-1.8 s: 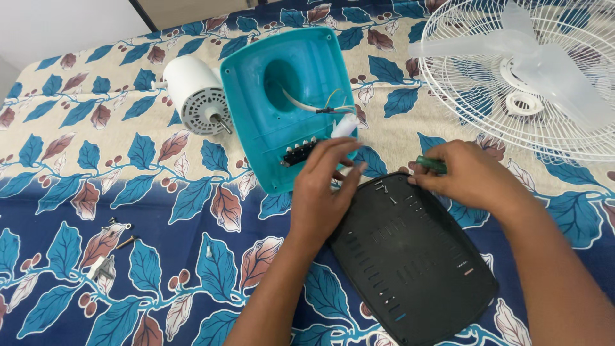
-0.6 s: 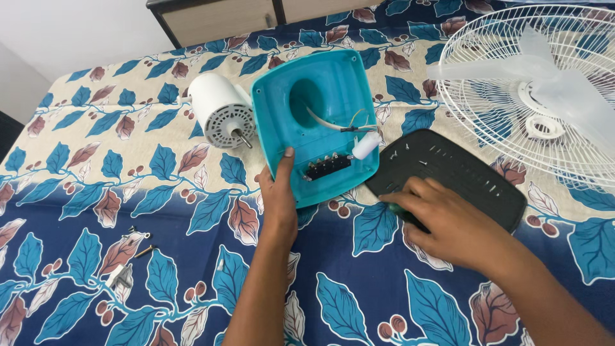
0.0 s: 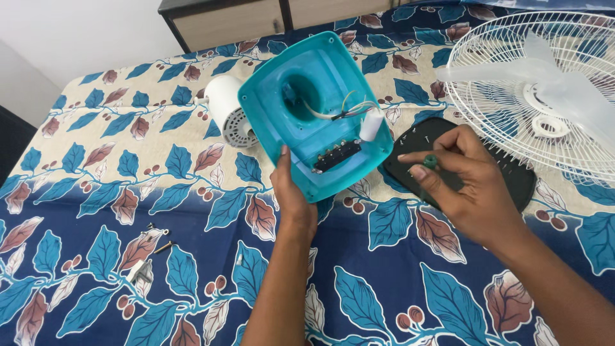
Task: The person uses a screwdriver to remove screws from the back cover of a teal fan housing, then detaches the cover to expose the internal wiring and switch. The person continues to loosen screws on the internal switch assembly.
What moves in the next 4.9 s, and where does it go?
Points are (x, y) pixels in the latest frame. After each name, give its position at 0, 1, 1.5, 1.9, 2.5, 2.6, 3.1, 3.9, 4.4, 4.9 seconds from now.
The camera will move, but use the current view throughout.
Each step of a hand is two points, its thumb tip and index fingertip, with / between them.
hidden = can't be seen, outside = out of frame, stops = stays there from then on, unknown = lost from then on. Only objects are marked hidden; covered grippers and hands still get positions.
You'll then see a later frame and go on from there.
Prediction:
teal fan base housing with white motor: (315, 117) (338, 116) (339, 121) (341, 124) (340, 123) (340, 123) (340, 121) stops
green-handled screwdriver: (429, 165) (365, 185) (365, 184) (364, 185) (363, 184) (363, 183) (370, 180) (356, 181) stops
white cylindrical capacitor: (371, 125) (385, 133) stops
left hand: (282, 150)/(297, 140) (312, 147)/(324, 147) (313, 147)/(325, 149) stops
right hand: (414, 174)/(405, 160) (359, 190)/(353, 174) (359, 188)/(353, 174) (356, 189)/(351, 174) (357, 188)/(350, 172) (357, 188)/(351, 172) (371, 194)/(343, 172) (358, 192)/(348, 172) (361, 188)/(352, 169) (358, 185)/(355, 173)

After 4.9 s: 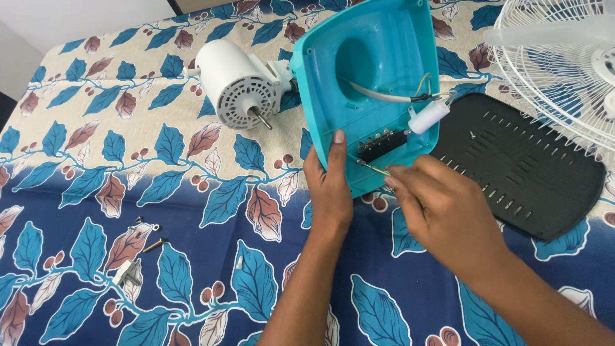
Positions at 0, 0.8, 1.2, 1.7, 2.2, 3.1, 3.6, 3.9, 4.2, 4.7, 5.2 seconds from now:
teal fan base housing with white motor: (366, 98) (366, 96) (367, 94) (366, 93) (366, 94) (369, 94) (368, 91) (367, 93) (369, 91) (375, 94) (377, 91)
green-handled screwdriver: (388, 175) (384, 173) (386, 173) (387, 173) (387, 175) (403, 179) (387, 172) (391, 175) (407, 178) (427, 167) (422, 176)
left hand: (338, 133)/(352, 139) (337, 134)/(352, 144) (339, 133)/(352, 144) (339, 133)/(353, 142) (339, 132)/(353, 143) (341, 131)/(356, 139) (341, 130)/(358, 133) (338, 132)/(355, 136) (339, 131)/(354, 135) (360, 157)/(359, 131) (365, 158)/(357, 122)
right hand: (392, 185)/(388, 170) (393, 191)/(383, 168) (391, 189)/(385, 168) (390, 188)/(386, 170) (388, 187)/(383, 170) (394, 185)/(395, 164) (399, 190)/(387, 167) (391, 189)/(389, 169) (401, 193)/(380, 171) (417, 184)/(416, 169) (418, 189)/(413, 165)

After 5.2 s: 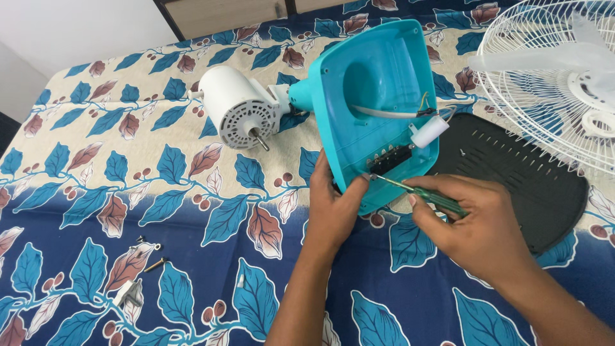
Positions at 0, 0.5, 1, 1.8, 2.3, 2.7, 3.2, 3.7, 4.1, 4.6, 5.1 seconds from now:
green-handled screwdriver: (418, 193) (419, 196) (417, 198) (403, 190) (411, 194) (413, 194) (402, 191) (401, 190) (401, 190) (408, 190) (412, 193)

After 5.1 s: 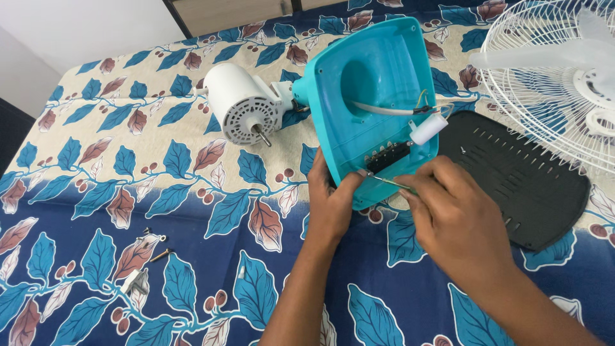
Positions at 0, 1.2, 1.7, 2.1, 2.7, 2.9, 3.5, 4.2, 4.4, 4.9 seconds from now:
teal fan base housing with white motor: (371, 110) (366, 114) (368, 119) (366, 119) (366, 119) (364, 125) (359, 121) (359, 122) (359, 122) (356, 114)
green-handled screwdriver: (404, 187) (484, 139) (492, 138) (513, 163) (507, 126) (479, 144) (451, 167) (452, 168) (455, 175) (433, 165)
white cylindrical capacitor: (429, 128) (424, 133) (423, 147) (422, 145) (422, 145) (420, 151) (423, 139) (412, 173) (410, 174) (405, 169)
left hand: (360, 174)/(354, 145) (352, 172)/(343, 141) (342, 174)/(327, 138) (341, 173)/(328, 139) (339, 169)/(326, 134) (356, 168)/(337, 140) (366, 184)/(349, 159) (366, 186)/(350, 160) (366, 185)/(350, 159) (365, 181)/(352, 158)
right hand: (405, 197)/(402, 181) (468, 146)/(472, 137) (471, 137)/(467, 136) (499, 176)/(507, 163) (508, 138)/(499, 130) (491, 152)/(478, 146) (441, 171)/(439, 158) (444, 170)/(440, 158) (449, 174)/(438, 175) (408, 192)/(414, 148)

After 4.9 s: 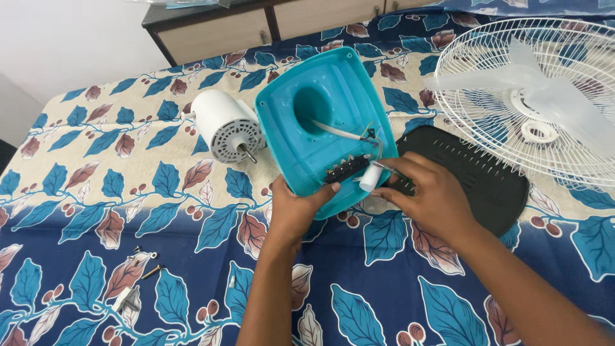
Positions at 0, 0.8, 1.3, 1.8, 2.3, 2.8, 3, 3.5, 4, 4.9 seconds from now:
green-handled screwdriver: (394, 172) (366, 119) (337, 116) (415, 174) (406, 176) (409, 175) (410, 175) (409, 176) (401, 174) (396, 176)
white cylindrical capacitor: (371, 177) (348, 131) (315, 117) stops
right hand: (375, 197)/(378, 158) (354, 156)/(348, 111) (330, 143)/(334, 113) (407, 175)/(400, 161) (400, 180)/(393, 168) (402, 178)/(395, 166) (403, 179)/(397, 167) (401, 179)/(393, 168) (398, 181)/(396, 168) (391, 182)/(389, 171)

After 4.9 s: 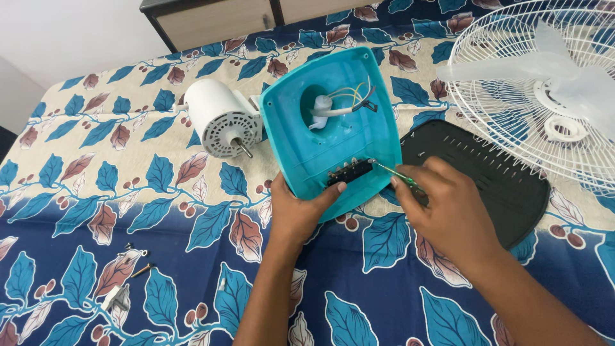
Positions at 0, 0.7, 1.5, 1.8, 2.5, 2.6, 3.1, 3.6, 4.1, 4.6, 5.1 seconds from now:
green-handled screwdriver: (404, 179) (404, 179) (402, 179) (403, 178) (412, 178) (418, 174) (410, 180) (408, 181) (406, 178) (398, 175) (401, 176)
right hand: (398, 185)/(396, 173) (398, 183)/(395, 169) (397, 181)/(398, 173) (397, 183)/(395, 167) (402, 180)/(396, 167) (407, 175)/(403, 162) (403, 180)/(398, 170) (402, 180)/(396, 172) (402, 179)/(395, 171) (398, 184)/(393, 170) (401, 184)/(397, 171)

